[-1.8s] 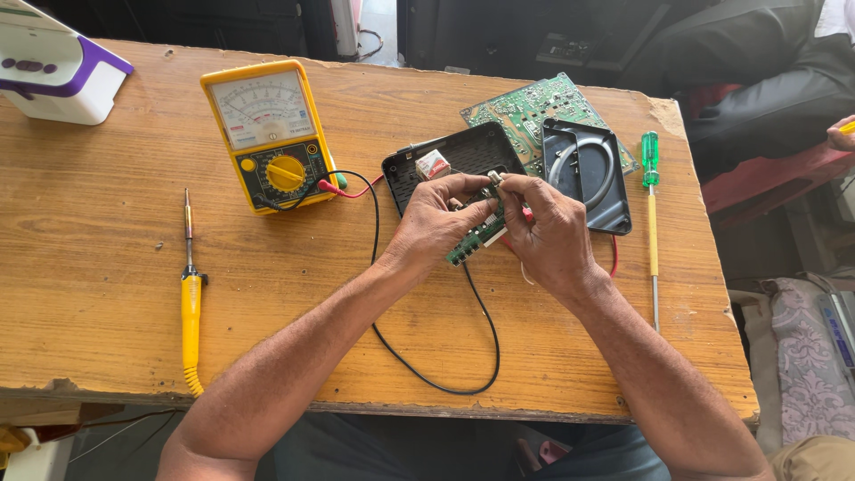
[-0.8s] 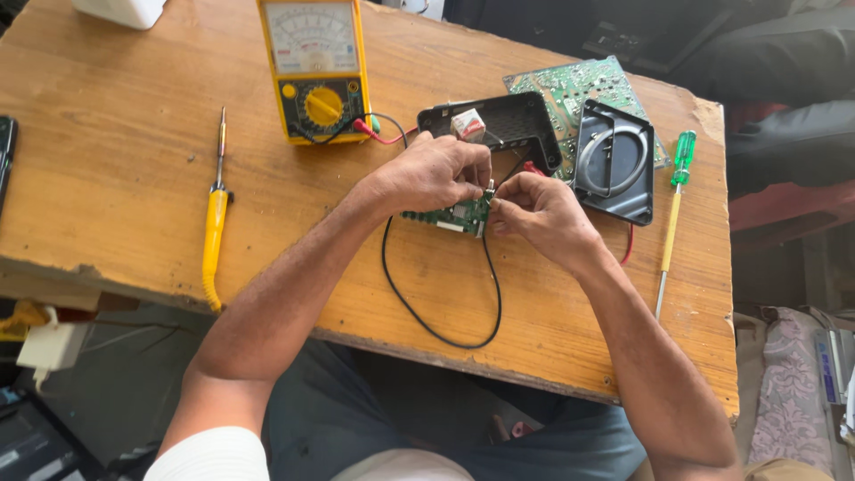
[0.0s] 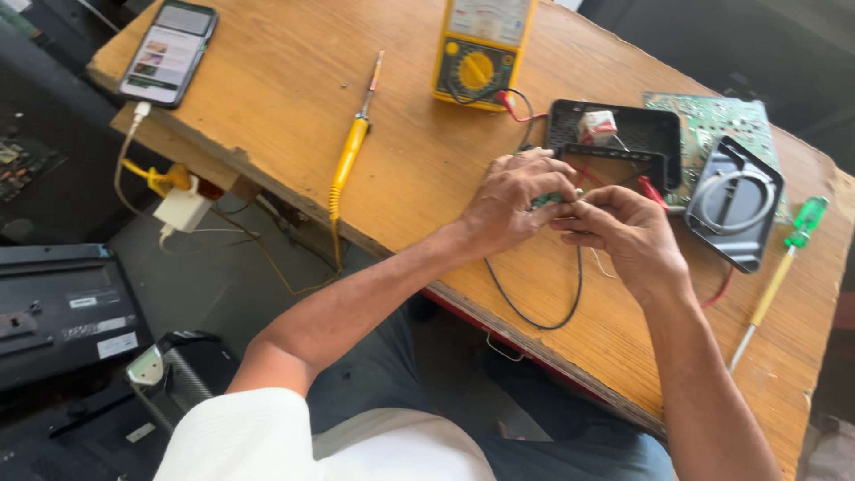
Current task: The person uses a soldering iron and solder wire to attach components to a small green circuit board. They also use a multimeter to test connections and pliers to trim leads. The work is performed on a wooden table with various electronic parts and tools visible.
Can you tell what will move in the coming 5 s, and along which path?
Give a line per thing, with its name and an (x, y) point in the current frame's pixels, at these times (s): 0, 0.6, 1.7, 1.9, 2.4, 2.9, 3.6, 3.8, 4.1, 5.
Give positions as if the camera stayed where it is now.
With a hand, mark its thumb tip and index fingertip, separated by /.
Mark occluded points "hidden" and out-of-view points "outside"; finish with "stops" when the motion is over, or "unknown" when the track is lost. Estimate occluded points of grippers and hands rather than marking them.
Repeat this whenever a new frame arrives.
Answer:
small green circuit board: (545, 199) (537, 180) (230, 143) (224, 114) (423, 174) (470, 186) (471, 178) (471, 175) stops
yellow soldering iron: (357, 134) (357, 134) (337, 112) (353, 106) (616, 209) (608, 311) (541, 334) (536, 331) (532, 330) (528, 328)
thin white wire: (598, 262) (569, 248) (319, 219) (290, 168) (467, 229) (535, 257) (548, 228) (548, 225) stops
left hand: (567, 210)/(571, 197) (560, 189)/(564, 177) (244, 162)/(234, 147) (235, 130)/(234, 120) (445, 179)/(448, 165) (511, 228)/(511, 217) (510, 211)/(511, 203) (511, 208)/(511, 201) stops
right hand: (582, 203)/(575, 201) (577, 182)/(569, 181) (293, 167)/(285, 147) (333, 159)/(319, 149) (567, 248)/(595, 240) (610, 324)/(619, 313) (534, 326)/(543, 319) (529, 323)/(536, 317) stops

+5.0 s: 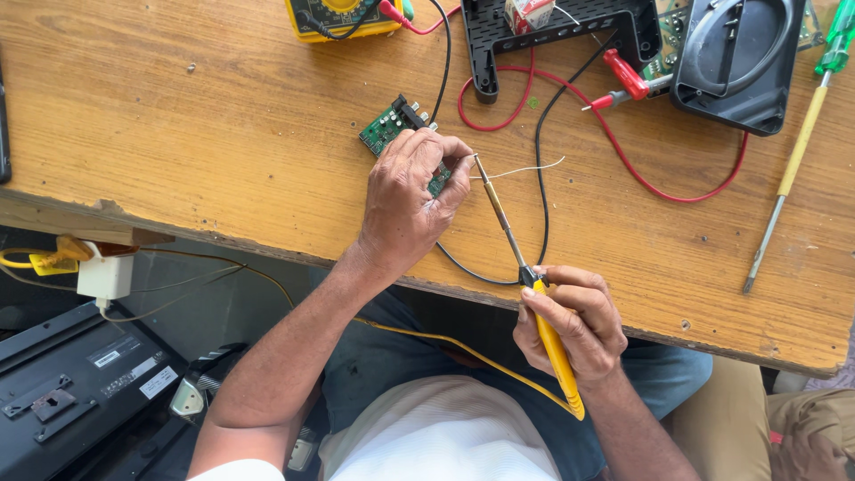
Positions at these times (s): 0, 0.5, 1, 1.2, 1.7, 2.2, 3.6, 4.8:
small green circuit board: (403, 138) (405, 136) (397, 143) (388, 147) (385, 144) (384, 144) (380, 145) (389, 157)
yellow soldering iron: (532, 287) (533, 287) (564, 160) (506, 130) (494, 128) (581, 100) outside (618, 127)
small red and white box: (529, 12) (529, 12) (529, 12) (529, 12) (529, 12) (529, 12) (523, 6) (506, 148)
thin white wire: (521, 170) (522, 168) (494, 181) (464, 187) (460, 161) (488, 192) (496, 198) (524, 204)
left hand: (469, 163)/(463, 156) (469, 161)/(462, 157) (462, 165)/(452, 161) (457, 165)/(448, 157) (456, 165)/(447, 157) (454, 164)/(445, 159) (455, 176)/(454, 161) (489, 209)/(481, 200)
right hand: (522, 297)/(527, 292) (526, 297)/(533, 291) (531, 217)/(526, 173) (485, 188)/(477, 150) (475, 172)/(472, 156) (531, 143)/(541, 137) (509, 36)/outside (556, 165)/(572, 133)

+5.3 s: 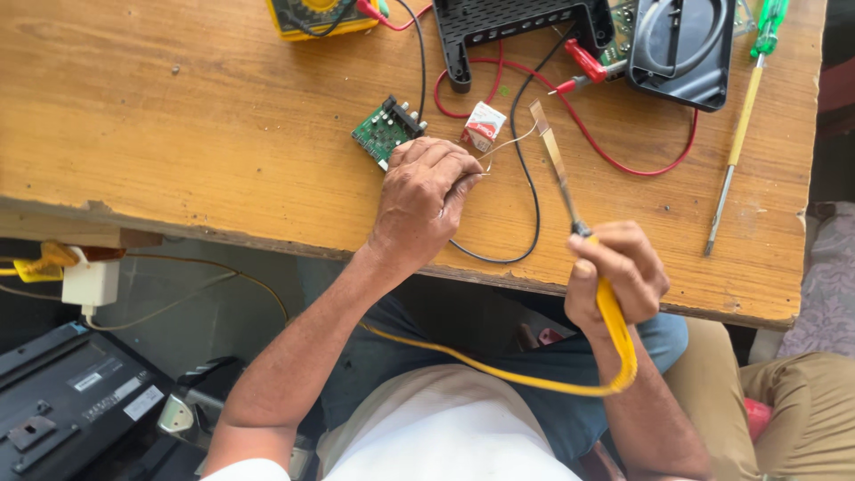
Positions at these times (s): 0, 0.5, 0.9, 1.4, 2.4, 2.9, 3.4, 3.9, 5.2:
yellow soldering iron: (588, 249) (571, 275) (569, 277) (560, 275) stops
thin white wire: (512, 140) (518, 148) (517, 147) (516, 147) (519, 165) stops
right hand: (578, 258)/(578, 234) (580, 265)/(581, 261) (578, 269)/(591, 263) (562, 270)/(586, 268) (560, 266)/(585, 265) (565, 270)/(589, 270) (557, 266)/(582, 267) (560, 270)/(579, 273) (559, 266)/(585, 268)

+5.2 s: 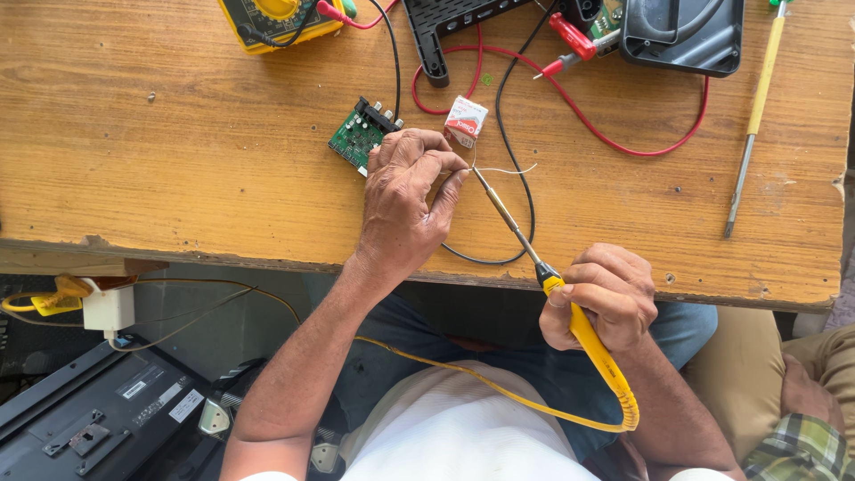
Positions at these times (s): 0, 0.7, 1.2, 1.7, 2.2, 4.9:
yellow soldering iron: (553, 285) (551, 280) (553, 278) (553, 277) (626, 238) (8, 169)
thin white wire: (505, 171) (504, 167) (506, 165) (507, 164) (509, 165) (475, 149)
right hand: (553, 278)/(579, 280) (550, 274)/(576, 277) (555, 272)/(579, 275) (553, 272)/(580, 273) (602, 254)/(653, 238) (45, 182)/outside

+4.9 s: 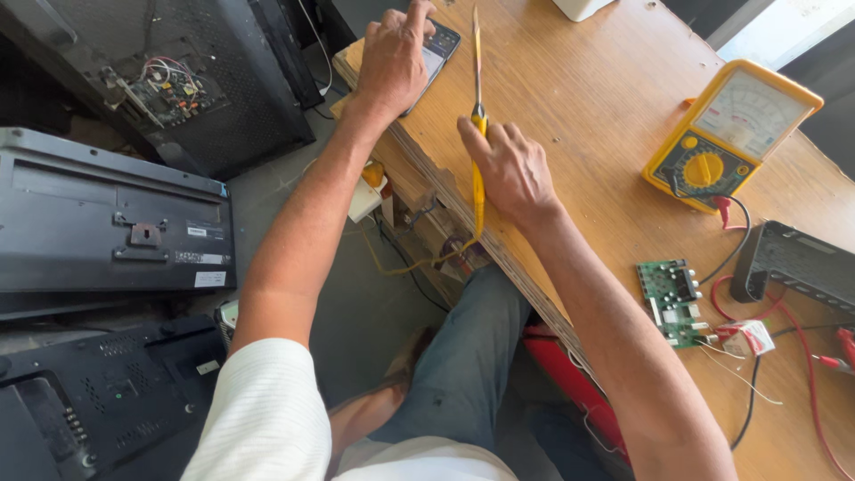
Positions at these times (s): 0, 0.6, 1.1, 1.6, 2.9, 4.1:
yellow soldering iron: (478, 127) (470, 90) (478, 91) (518, 160) outside outside
right hand: (480, 148)/(465, 115) (469, 119)/(456, 83) (476, 121)/(466, 82) (506, 188)/(503, 149) outside outside

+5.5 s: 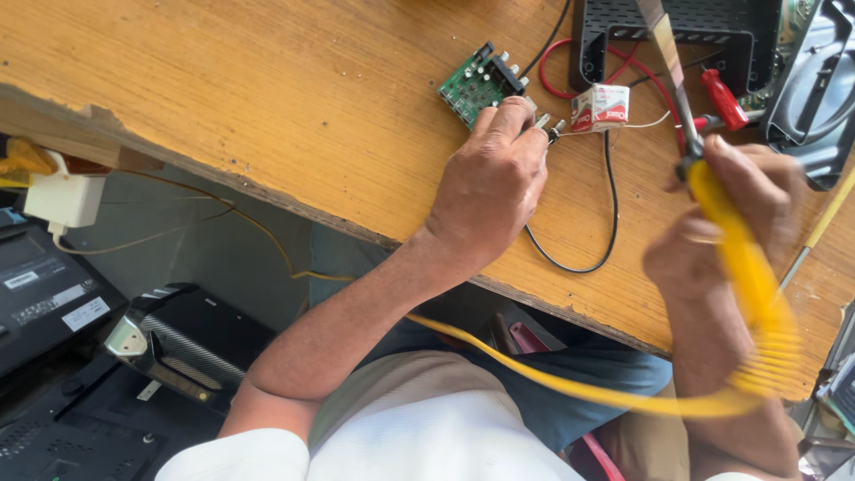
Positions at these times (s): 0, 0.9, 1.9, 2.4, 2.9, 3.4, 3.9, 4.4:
small green circuit board: (490, 96) (498, 92) (504, 97) (489, 97) (485, 127) (490, 128) (491, 123) (484, 119)
yellow soldering iron: (708, 187) (742, 224) (766, 219) (602, 172) (606, 175) (732, 227) (723, 259) (672, 281)
thin white wire: (628, 126) (628, 125) (624, 133) (536, 168) (552, 185) (596, 184) stops
left hand: (545, 159)/(539, 148) (550, 155)/(545, 137) (551, 162)/(548, 147) (495, 192)/(501, 178) (493, 209)/(504, 200) (524, 199)/(525, 181) (518, 192)/(519, 179) (508, 188)/(510, 173)
right hand: (698, 223)/(715, 152) (789, 231)/(789, 216) (798, 242)/(796, 195) (565, 206)/(576, 190) (566, 219)/(589, 191) (769, 249)/(743, 206) (756, 267)/(742, 263) (724, 317)/(702, 281)

